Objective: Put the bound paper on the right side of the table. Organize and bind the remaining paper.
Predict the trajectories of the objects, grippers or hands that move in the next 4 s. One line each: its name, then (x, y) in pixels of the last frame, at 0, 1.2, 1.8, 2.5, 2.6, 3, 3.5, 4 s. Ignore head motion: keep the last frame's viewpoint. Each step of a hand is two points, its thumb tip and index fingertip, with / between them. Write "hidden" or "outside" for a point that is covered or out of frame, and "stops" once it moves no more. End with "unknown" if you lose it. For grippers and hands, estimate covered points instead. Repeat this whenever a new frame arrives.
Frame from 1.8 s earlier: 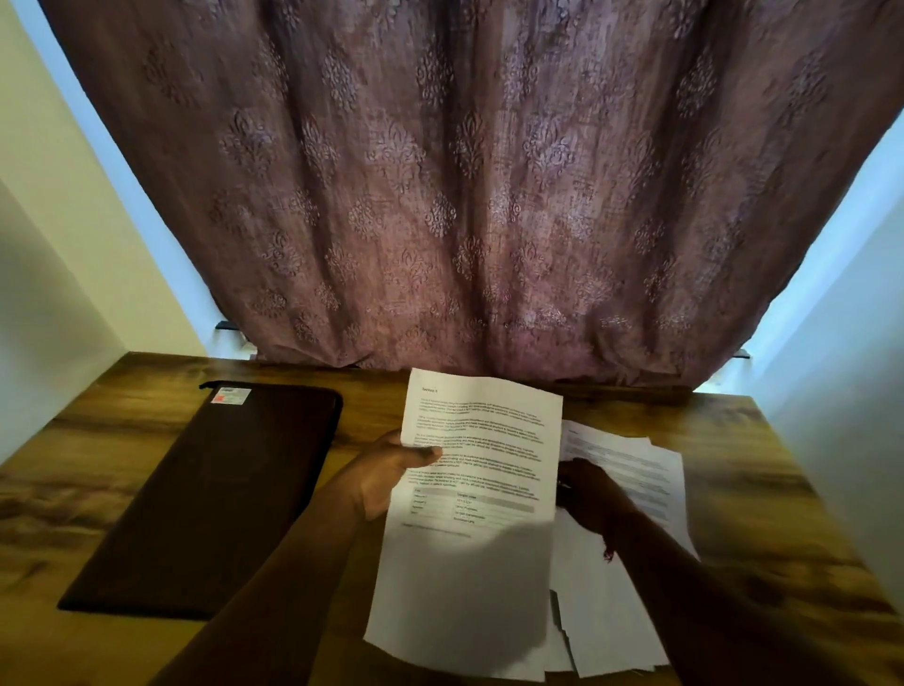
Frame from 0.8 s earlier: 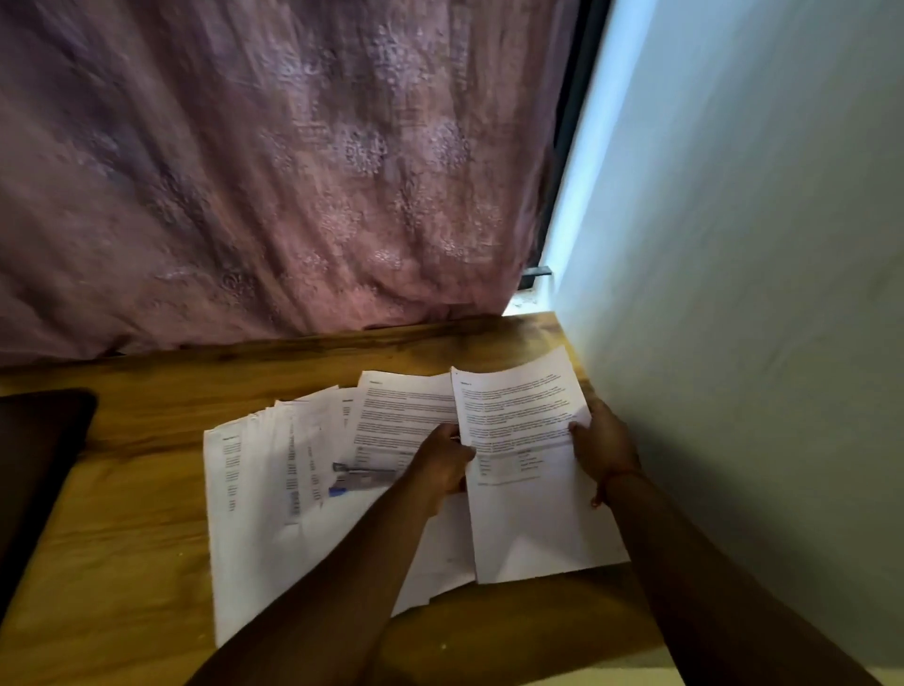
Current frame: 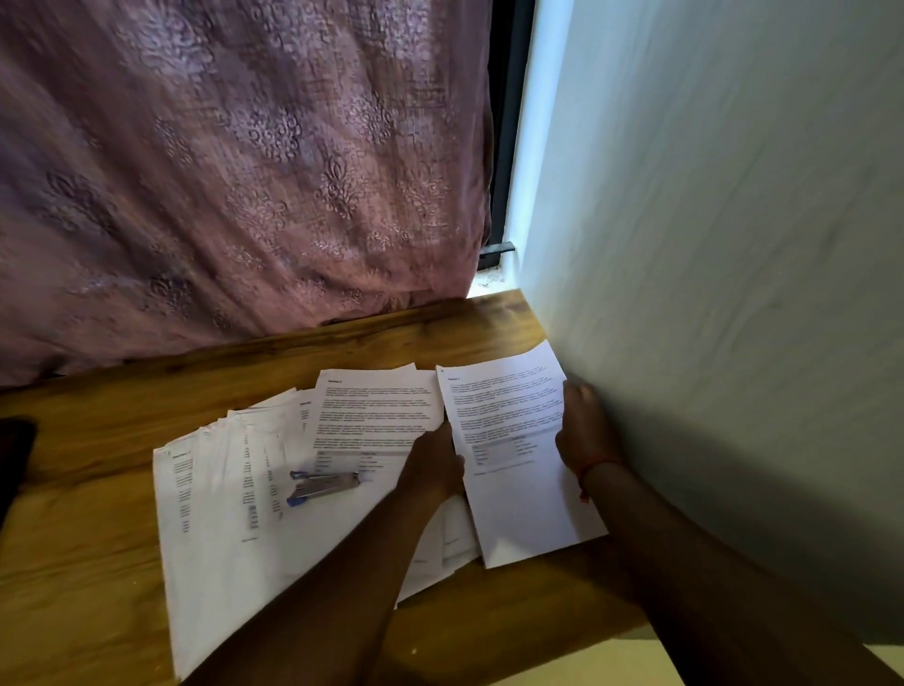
small metal stapler: (323, 485) (323, 485) (378, 461) (419, 451) stops
pile of loose printed sheets: (304, 512) (304, 512) (304, 512) (288, 530) (284, 531) (267, 538) (269, 541) (281, 535)
left hand: (460, 458)/(465, 431) (277, 501)/(286, 480) (269, 535)/(257, 472) (259, 537)/(252, 484) (259, 532)/(250, 485) (227, 496)/(219, 489) (240, 513)/(251, 498) (214, 502)/(221, 489)
right hand: (576, 430)/(560, 407) (336, 480)/(337, 449) (364, 494)/(349, 462) (318, 483)/(326, 462) (293, 497)/(306, 472) (276, 518)/(289, 479) (258, 491)/(273, 454) (240, 504)/(257, 484)

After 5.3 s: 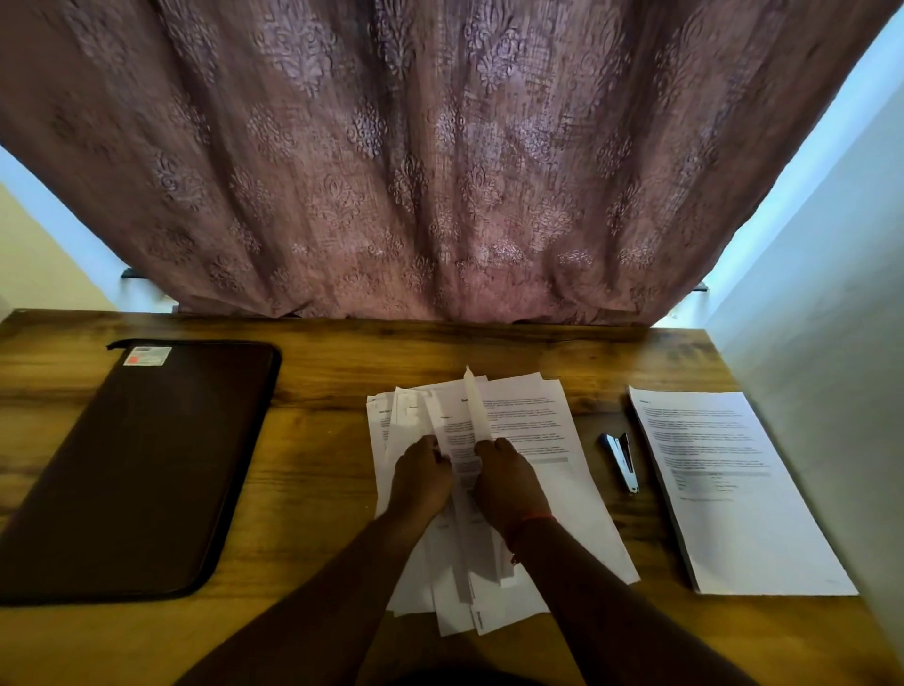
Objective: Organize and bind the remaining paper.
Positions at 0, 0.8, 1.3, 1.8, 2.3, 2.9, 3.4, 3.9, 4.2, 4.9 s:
pile of loose printed sheets: (487, 502) (490, 505) (490, 505) (505, 509) (490, 515) (567, 558) (496, 512) (491, 507) (492, 504) (495, 499)
left hand: (448, 454)/(444, 437) (448, 452)/(449, 443) (459, 453)/(460, 449) (395, 414)/(394, 411) (298, 361)/(306, 364) (401, 439)/(393, 440) (398, 467)/(393, 462) (437, 449)/(427, 438) (442, 450)/(442, 443) (469, 435)/(473, 439)
right hand: (469, 473)/(475, 446) (498, 454)/(499, 444) (487, 461)/(499, 420) (481, 464)/(484, 414) (467, 473)/(465, 437) (519, 424)/(526, 414) (597, 439)/(585, 429) (541, 441)/(533, 436) (543, 446)/(540, 439) (493, 457)/(501, 423)

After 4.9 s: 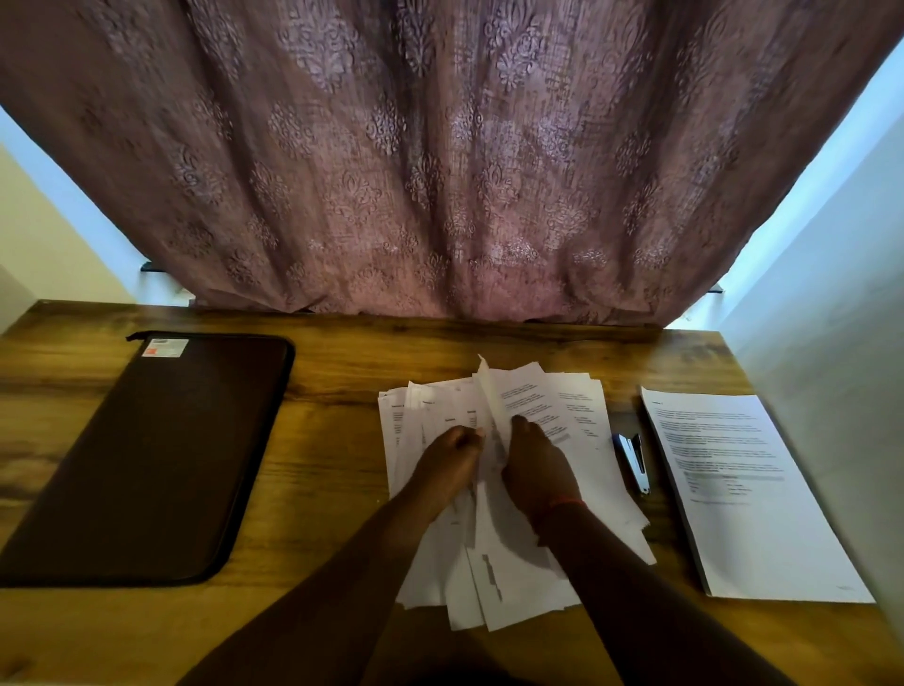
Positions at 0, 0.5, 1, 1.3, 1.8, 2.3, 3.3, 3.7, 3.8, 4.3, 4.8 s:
left hand: (480, 431)/(484, 435) (473, 450)/(483, 438) (446, 443)/(439, 437) (468, 455)/(464, 444) (466, 458)/(461, 446) (465, 438)/(452, 410) (472, 448)/(420, 417) (469, 455)/(462, 444) (478, 463)/(447, 440) (460, 445)/(429, 414) (457, 453)/(442, 441)
right hand: (504, 454)/(512, 420) (477, 450)/(492, 445) (500, 457)/(505, 444) (503, 457)/(510, 442) (503, 456)/(509, 440) (500, 447)/(506, 444) (494, 450)/(502, 445) (492, 446)/(501, 448) (501, 451)/(506, 446) (495, 454)/(501, 444) (493, 454)/(500, 445)

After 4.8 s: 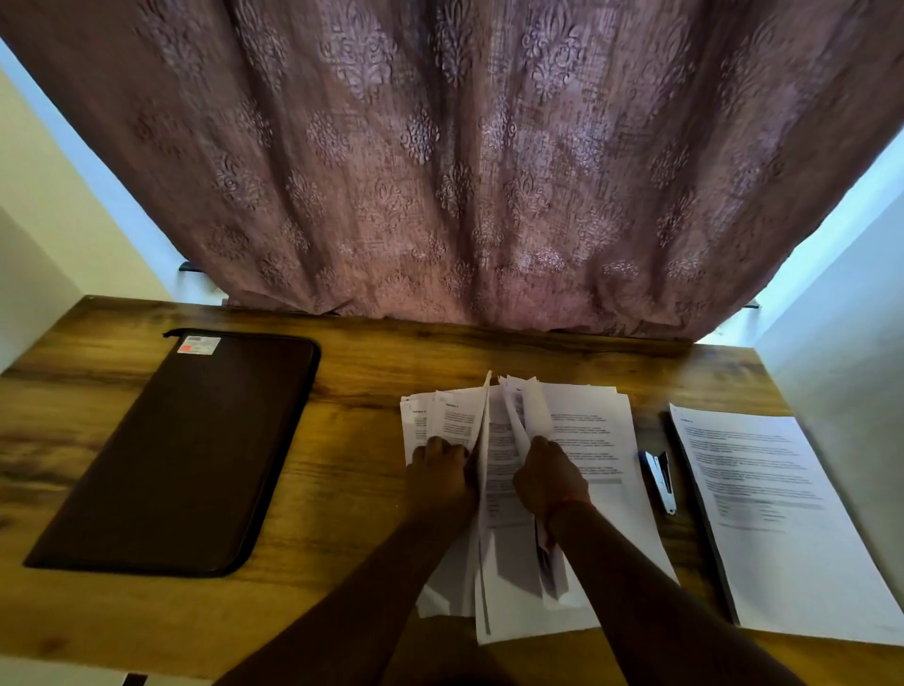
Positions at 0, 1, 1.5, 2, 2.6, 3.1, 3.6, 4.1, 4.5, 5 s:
pile of loose printed sheets: (523, 506) (526, 512) (545, 520) (535, 510) (532, 507) (523, 506) stops
left hand: (478, 462)/(463, 449) (395, 346)/(404, 359) (378, 328)/(394, 322) (439, 455)/(433, 449) (502, 485)/(510, 474) (446, 455)/(450, 447) (497, 477)/(453, 432) (493, 474)/(441, 426) (489, 469)/(443, 422) (435, 442)/(457, 452)
right hand: (515, 465)/(522, 456) (515, 449)/(523, 454) (607, 439)/(591, 423) (579, 434)/(570, 396) (498, 446)/(509, 428) (518, 460)/(550, 409) (511, 455)/(539, 428) (516, 461)/(537, 429) (514, 468)/(537, 430) (515, 471)/(534, 435)

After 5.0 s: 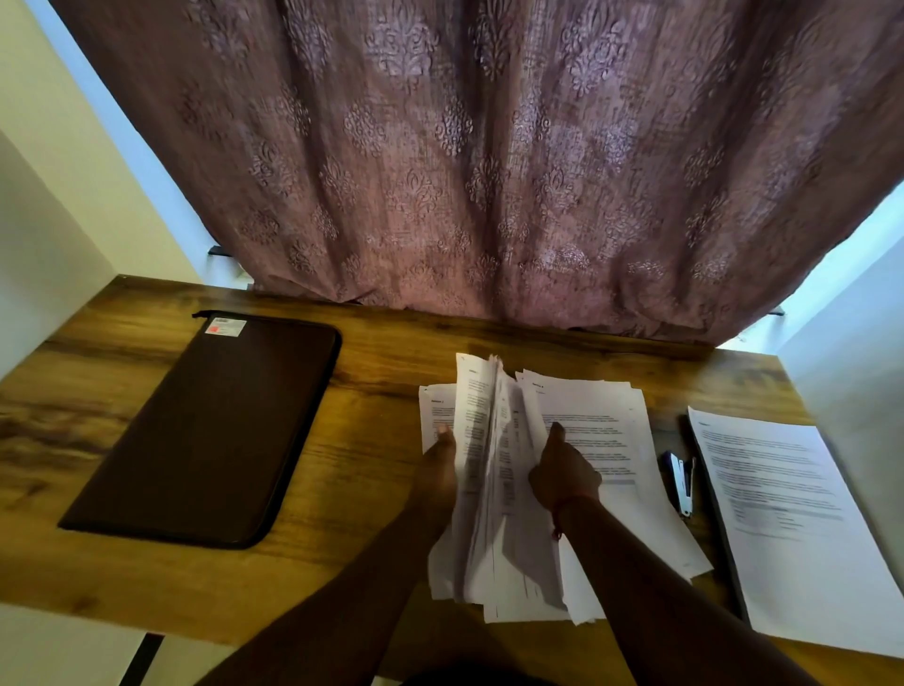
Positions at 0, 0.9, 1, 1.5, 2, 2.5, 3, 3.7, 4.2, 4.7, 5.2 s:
pile of loose printed sheets: (540, 495) (540, 496) (540, 496) (539, 497) (539, 498) (541, 496) (540, 498) (540, 497) (541, 496) (544, 495) (553, 526)
left hand: (453, 430)/(474, 443) (491, 449)/(449, 424) (489, 446)/(460, 432) (473, 451)/(458, 434) (476, 450)/(457, 430) (460, 448)/(445, 437) (467, 462)/(452, 457) (478, 462)/(457, 431) (484, 452)/(472, 435) (456, 368)/(440, 341) (447, 398)/(443, 385)
right hand: (530, 464)/(549, 430) (530, 465)/(551, 428) (530, 465)/(550, 430) (530, 465)/(544, 435) (532, 466)/(546, 431) (532, 464)/(548, 429) (529, 467)/(545, 434) (532, 467)/(545, 433) (528, 465)/(544, 425) (532, 460)/(541, 434) (569, 437)/(577, 431)

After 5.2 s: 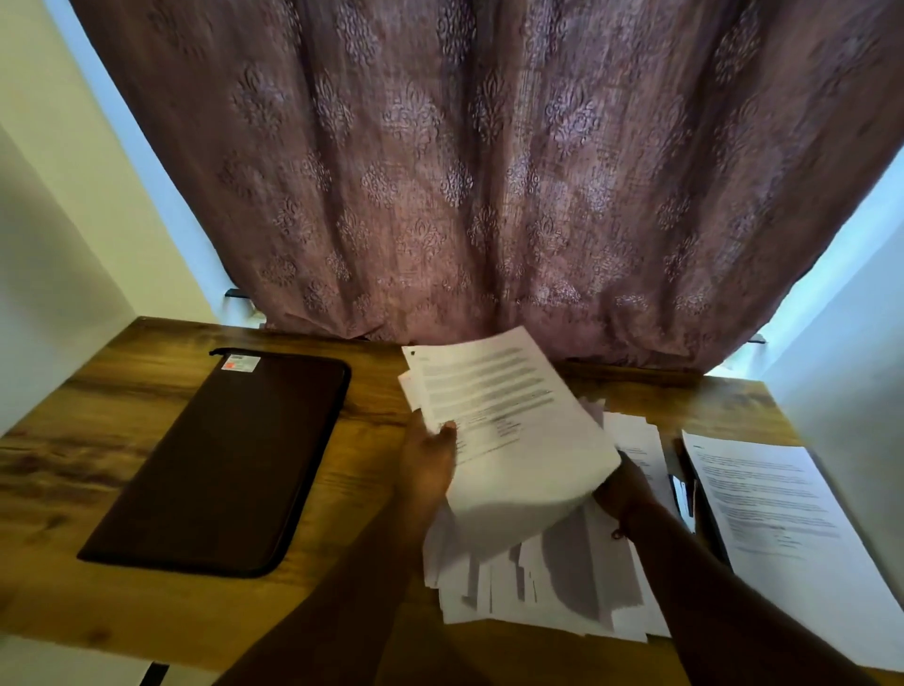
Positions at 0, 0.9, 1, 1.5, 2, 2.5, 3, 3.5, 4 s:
pile of loose printed sheets: (558, 545) (555, 525) (553, 525) (548, 521) (538, 512) stops
left hand: (454, 423)/(450, 410) (482, 485)/(461, 455) (480, 484)/(477, 476) (498, 471)/(509, 487) (479, 478)/(471, 457) (498, 481)/(497, 475) (501, 504)/(481, 455) (513, 494)/(486, 444) (506, 484)/(499, 476)
right hand: (570, 459)/(577, 454) (493, 492)/(493, 473) (485, 496)/(486, 483) (511, 505)/(516, 484) (537, 488)/(536, 472) (539, 482)/(544, 461) (541, 482)/(544, 462) (543, 481)/(547, 464) (535, 479)/(543, 470)

